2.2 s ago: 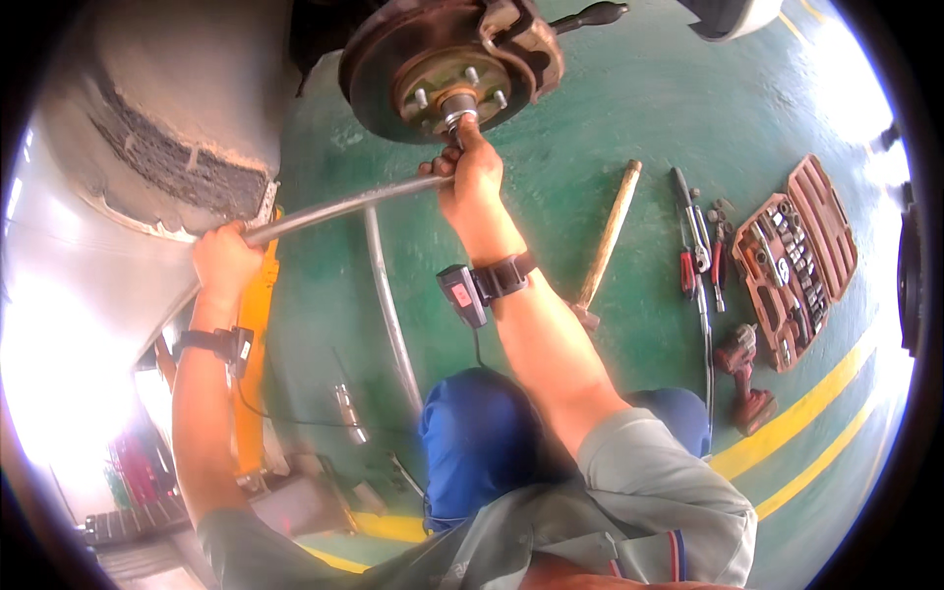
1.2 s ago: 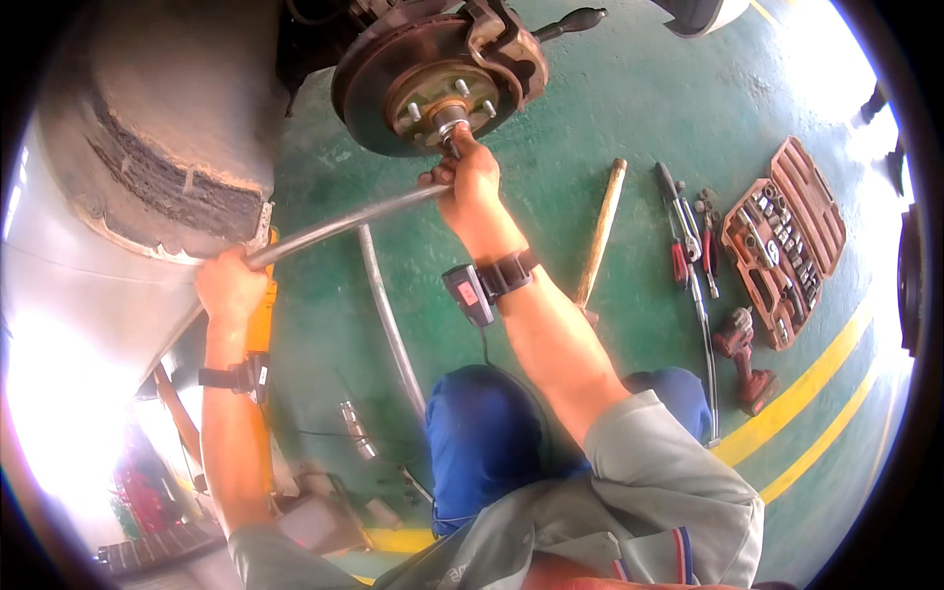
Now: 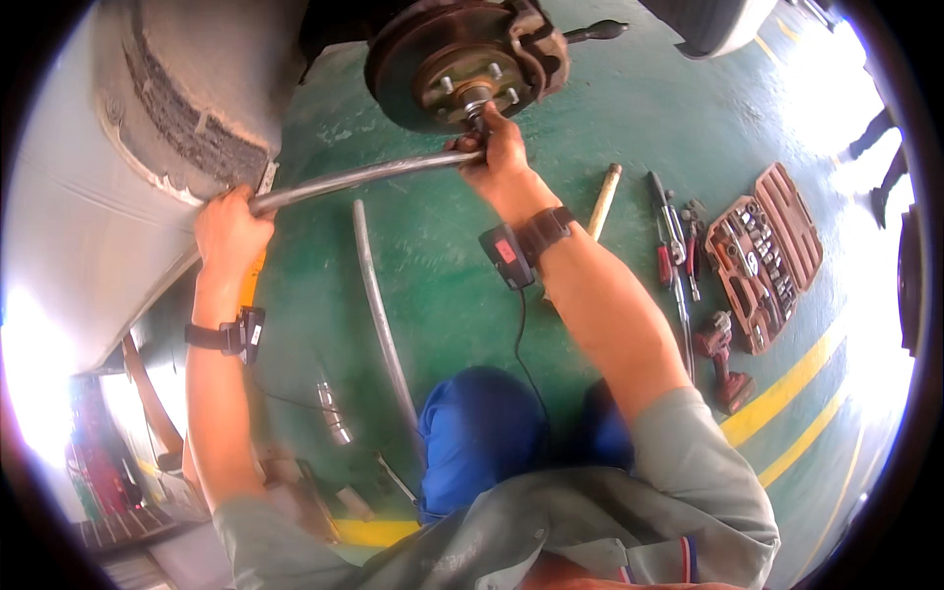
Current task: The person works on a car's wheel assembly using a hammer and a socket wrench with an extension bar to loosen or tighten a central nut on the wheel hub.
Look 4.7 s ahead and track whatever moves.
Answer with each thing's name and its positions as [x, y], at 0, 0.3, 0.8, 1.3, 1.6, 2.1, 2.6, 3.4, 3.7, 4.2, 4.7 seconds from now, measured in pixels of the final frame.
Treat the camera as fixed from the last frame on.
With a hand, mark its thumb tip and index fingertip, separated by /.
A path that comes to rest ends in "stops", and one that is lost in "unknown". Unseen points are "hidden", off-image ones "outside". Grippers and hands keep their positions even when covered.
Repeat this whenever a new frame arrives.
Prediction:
L-shaped steel socket wrench: [369, 174] [366, 173] [371, 175] [352, 179] [352, 177] [344, 174] [348, 183] stops
long steel extension pipe: [383, 332] [383, 332] [383, 332] [383, 332] [398, 370] [396, 389] [377, 388] [359, 394] [359, 394] [361, 376] [383, 367]
left hand: [266, 204]/[250, 200] [258, 206]/[244, 200] [260, 214]/[249, 205] [366, 360]/[337, 358] [424, 411]/[396, 410] [415, 437]/[405, 433] [406, 468]/[400, 459] [293, 431]/[298, 437] [269, 473]/[282, 485] [416, 418]/[397, 424] [422, 440]/[403, 429]
right hand: [492, 100]/[477, 116] [484, 97]/[475, 111] [484, 102]/[474, 115] [486, 101]/[473, 114] [495, 99]/[485, 113] [495, 102]/[473, 115] [390, 343]/[407, 350] [408, 323]/[417, 332] [422, 301]/[427, 308] [435, 294]/[440, 301] [406, 289]/[414, 301]

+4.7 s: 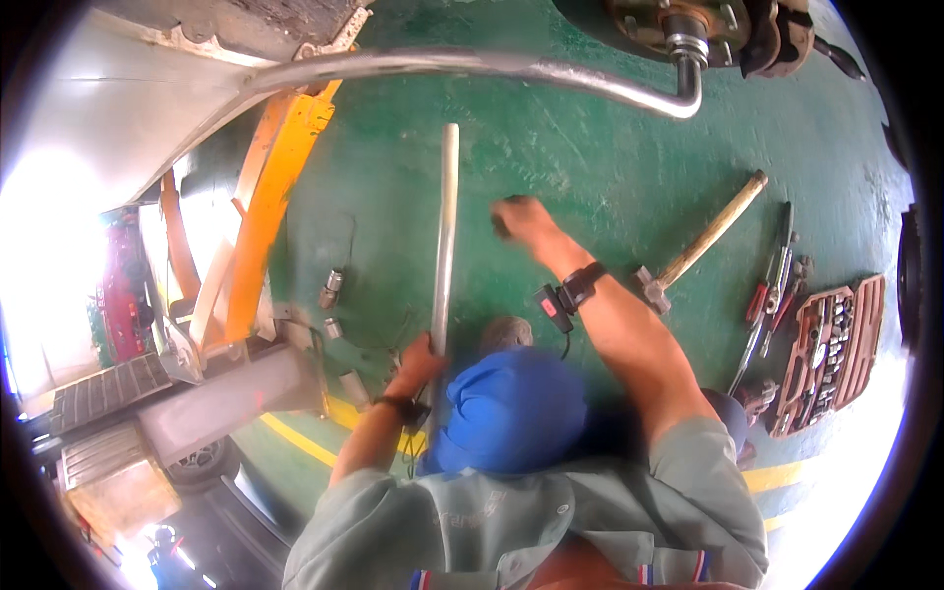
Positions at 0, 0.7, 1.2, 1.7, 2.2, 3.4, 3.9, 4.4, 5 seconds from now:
long steel extension pipe: [441, 310] hidden hidden hidden hidden hidden [49, 187] [71, 176] [52, 169]
left hand: [447, 359]/[432, 339] [347, 534]/[338, 511] outside [112, 533]/[97, 502] [41, 335]/[42, 307] [21, 272]/[21, 261] [54, 255]/[53, 243] [73, 240]/[71, 235] [94, 220]/[93, 206]
right hand: [493, 204]/[497, 220] [409, 358]/[425, 367] [572, 579]/[570, 554] unknown

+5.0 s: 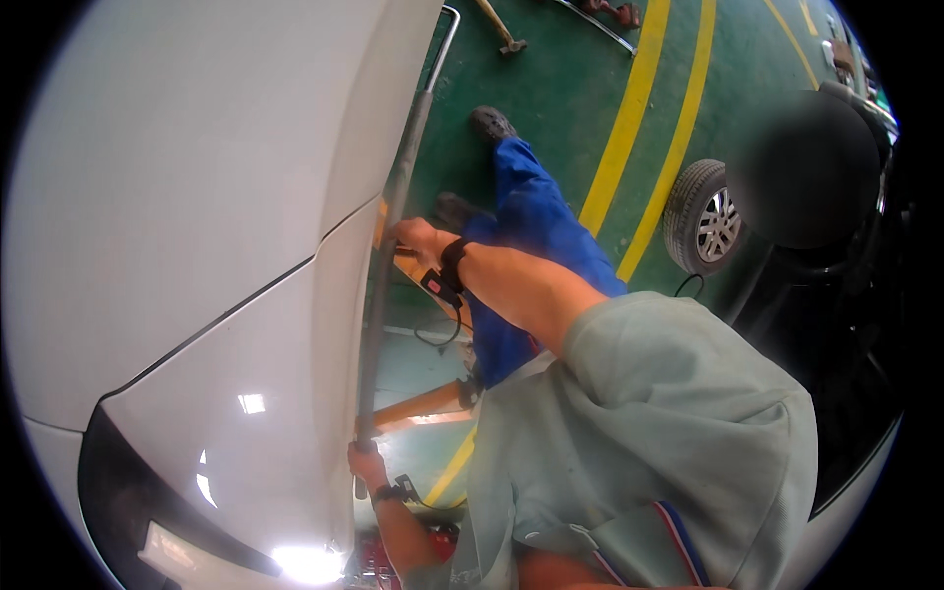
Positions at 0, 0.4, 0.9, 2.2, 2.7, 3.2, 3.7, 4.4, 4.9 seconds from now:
L-shaped steel socket wrench: [440, 59] [436, 58] [447, 55] [442, 60] [452, 65] [447, 73] [462, 73] [449, 70] [449, 64]
long steel extension pipe: [382, 280] [387, 274] [390, 263] [392, 267] [393, 252] [386, 271] [408, 282] [401, 257] [400, 256]
left hand: [373, 441]/[360, 442] [379, 431]/[368, 434] [384, 422]/[375, 428] [373, 403]/[370, 407] [383, 394]/[371, 401] [382, 407]/[374, 412] [421, 466]/[408, 468] [401, 428]/[393, 428] [402, 412]/[392, 411]
right hand: [387, 232]/[383, 234] [389, 212]/[389, 219] [386, 207]/[412, 198] [507, 132]/[505, 140] [391, 296]/[399, 293] [365, 324]/[364, 330] [385, 331]/[388, 341] [385, 320]/[391, 327] [388, 314]/[395, 311]

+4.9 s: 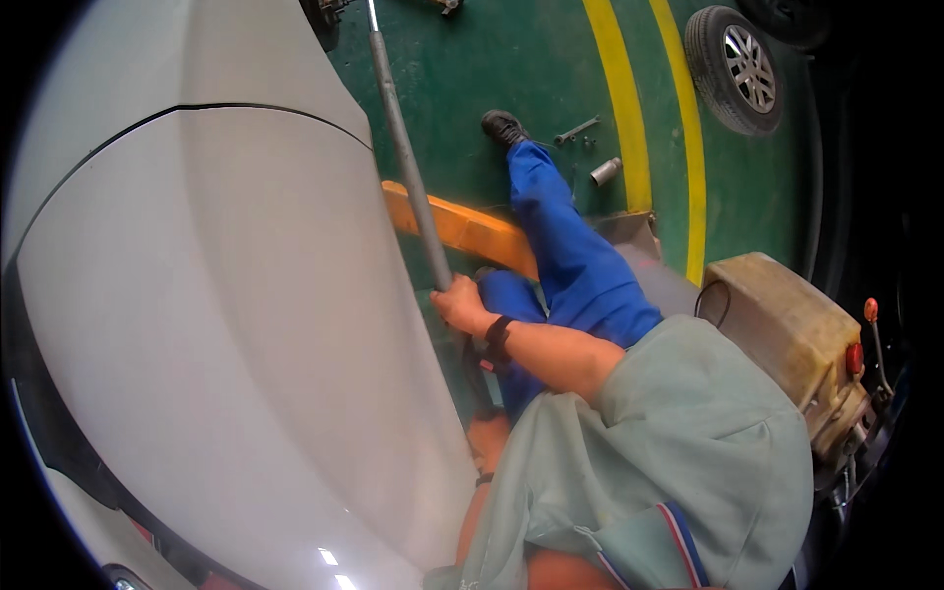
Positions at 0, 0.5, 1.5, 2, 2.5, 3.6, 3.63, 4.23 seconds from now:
left hand: [499, 409]/[488, 412] [498, 400]/[487, 401] [485, 394]/[479, 396] [477, 379]/[476, 384] [480, 371]/[477, 376] [478, 358]/[473, 359] stops
right hand: [434, 292]/[445, 289] [433, 290]/[444, 285] [424, 284]/[432, 287] [422, 273]/[429, 278] [426, 269]/[434, 274] stops

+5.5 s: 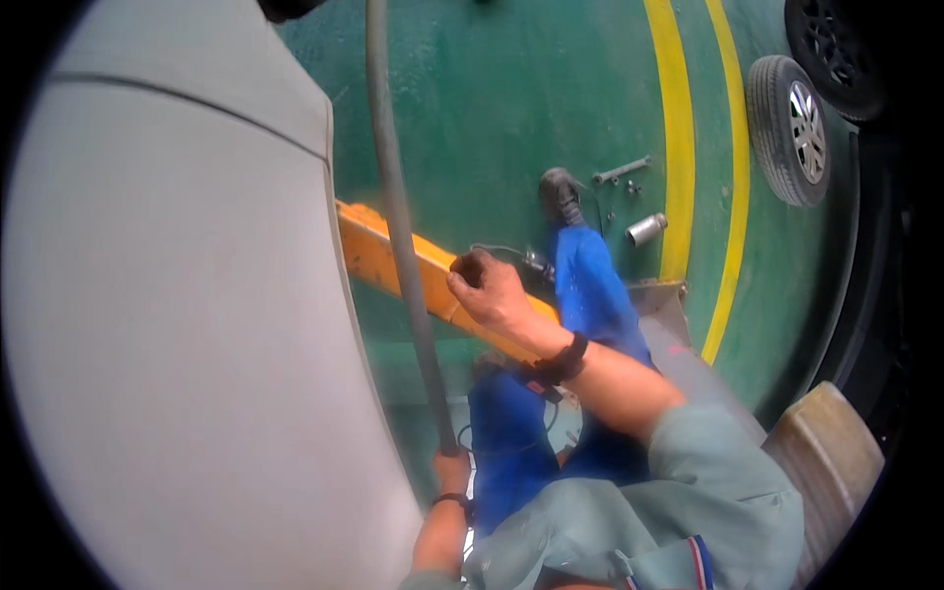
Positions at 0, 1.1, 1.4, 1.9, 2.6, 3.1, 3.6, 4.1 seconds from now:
L-shaped steel socket wrench: hidden outside outside outside outside [387, 49] stops
long steel extension pipe: [406, 265] [395, 205] [395, 205] [395, 205] [398, 229] [414, 269] stops
left hand: [461, 443]/[454, 444] [394, 378]/[360, 367] [337, 343]/[306, 329] [344, 389]/[332, 382] [437, 410]/[446, 427] [422, 405]/[470, 395] [425, 374]/[426, 385] [413, 406]/[411, 392]
right hand: [453, 273]/[463, 269] [830, 149]/[820, 145] [869, 141]/[859, 139] unknown

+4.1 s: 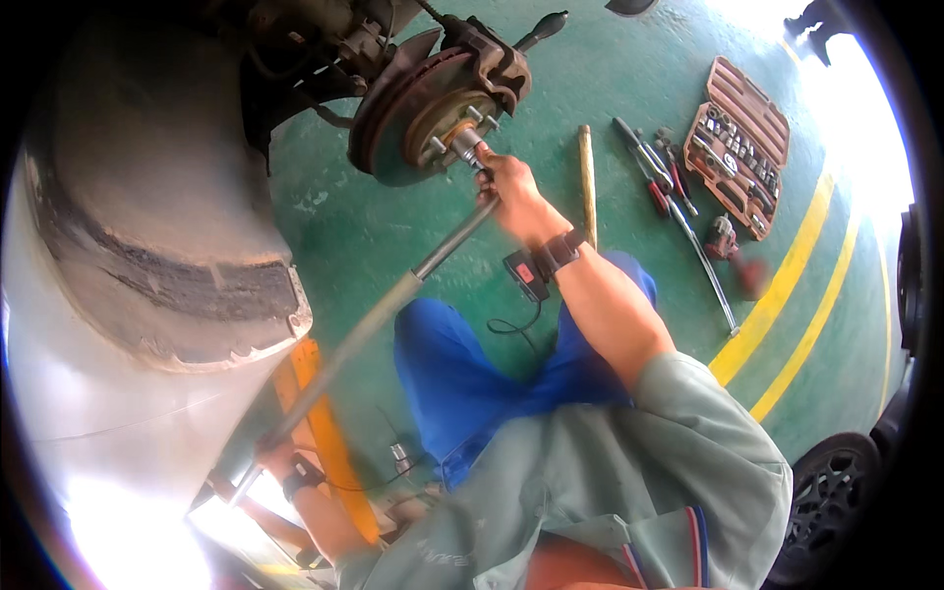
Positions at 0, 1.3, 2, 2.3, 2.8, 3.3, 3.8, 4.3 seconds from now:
L-shaped steel socket wrench: [447, 246] [454, 245] [449, 240] [469, 240] [475, 241] [468, 238] stops
long steel extension pipe: [322, 381] [315, 379] [307, 369] [338, 394] [346, 389] [342, 388] [326, 380] [329, 380]
left hand: [252, 437]/[259, 430] [237, 442]/[242, 440] [229, 430]/[233, 428] [262, 459]/[266, 458] [271, 459]/[277, 455] [262, 448]/[269, 443] [243, 446]/[249, 442] [261, 452]/[264, 450]
right hand: [482, 145]/[480, 165] [487, 140]/[484, 159] [493, 141]/[484, 154] stops

